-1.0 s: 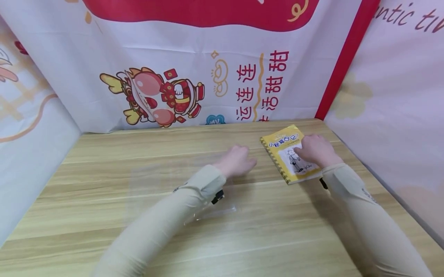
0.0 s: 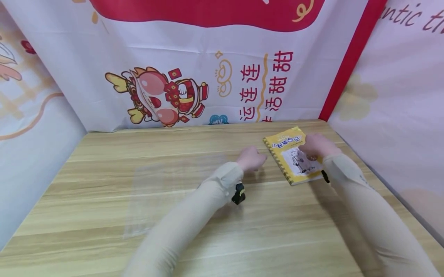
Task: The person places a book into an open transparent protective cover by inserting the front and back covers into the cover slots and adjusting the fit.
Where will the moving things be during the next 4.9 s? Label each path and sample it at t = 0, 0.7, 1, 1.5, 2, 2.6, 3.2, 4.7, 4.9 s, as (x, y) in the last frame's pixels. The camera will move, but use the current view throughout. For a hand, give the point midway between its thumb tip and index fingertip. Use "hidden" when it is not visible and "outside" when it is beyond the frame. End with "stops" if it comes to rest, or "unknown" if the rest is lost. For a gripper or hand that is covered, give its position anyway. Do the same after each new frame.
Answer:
left hand: (260, 160) (263, 156) (263, 156) (267, 155) (273, 155) (271, 153) (272, 149) (279, 146) (278, 147)

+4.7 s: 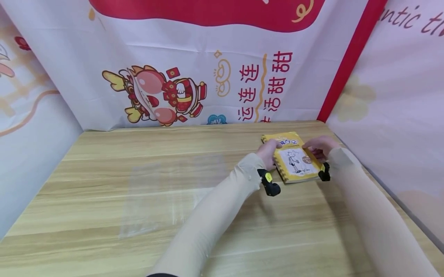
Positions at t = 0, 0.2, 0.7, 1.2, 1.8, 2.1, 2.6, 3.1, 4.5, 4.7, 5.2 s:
left hand: (277, 147) (276, 148) (270, 152) (270, 155) (270, 155) (270, 155) (271, 153) (271, 154) stops

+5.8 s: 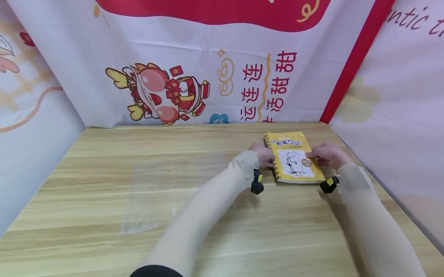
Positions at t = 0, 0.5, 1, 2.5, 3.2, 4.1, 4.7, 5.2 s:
yellow paperback book: (293, 157) (293, 155) (290, 154) (278, 152) (268, 154) (256, 155) (244, 157) (238, 161)
left hand: (269, 155) (270, 153) (268, 152) (254, 149) (245, 152) (230, 154) (218, 159) (211, 162)
right hand: (303, 154) (303, 153) (302, 151) (289, 149) (280, 150) (268, 151) (257, 154) (251, 157)

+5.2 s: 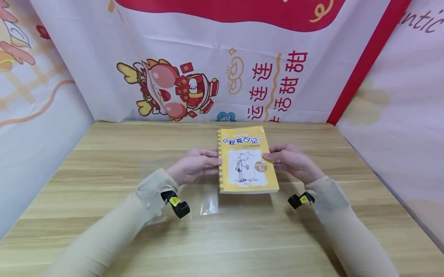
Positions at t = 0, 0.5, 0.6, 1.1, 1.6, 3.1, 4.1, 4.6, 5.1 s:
yellow paperback book: (246, 159) (241, 161) (240, 161) (235, 164) (230, 167) (225, 167) (223, 167) (220, 170) (219, 175)
left hand: (219, 159) (213, 160) (213, 159) (207, 162) (201, 165) (197, 167) (196, 164) (194, 168) (193, 174)
right hand: (258, 155) (254, 157) (253, 157) (249, 158) (242, 161) (237, 160) (236, 162) (233, 165) (232, 168)

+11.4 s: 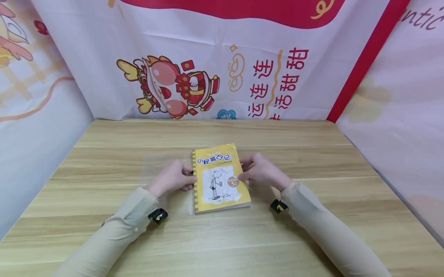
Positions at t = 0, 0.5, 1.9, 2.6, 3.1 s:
left hand: (193, 175) (193, 175) (196, 179) (195, 173) (182, 165)
right hand: (233, 170) (234, 164) (229, 161) (218, 158) (211, 157)

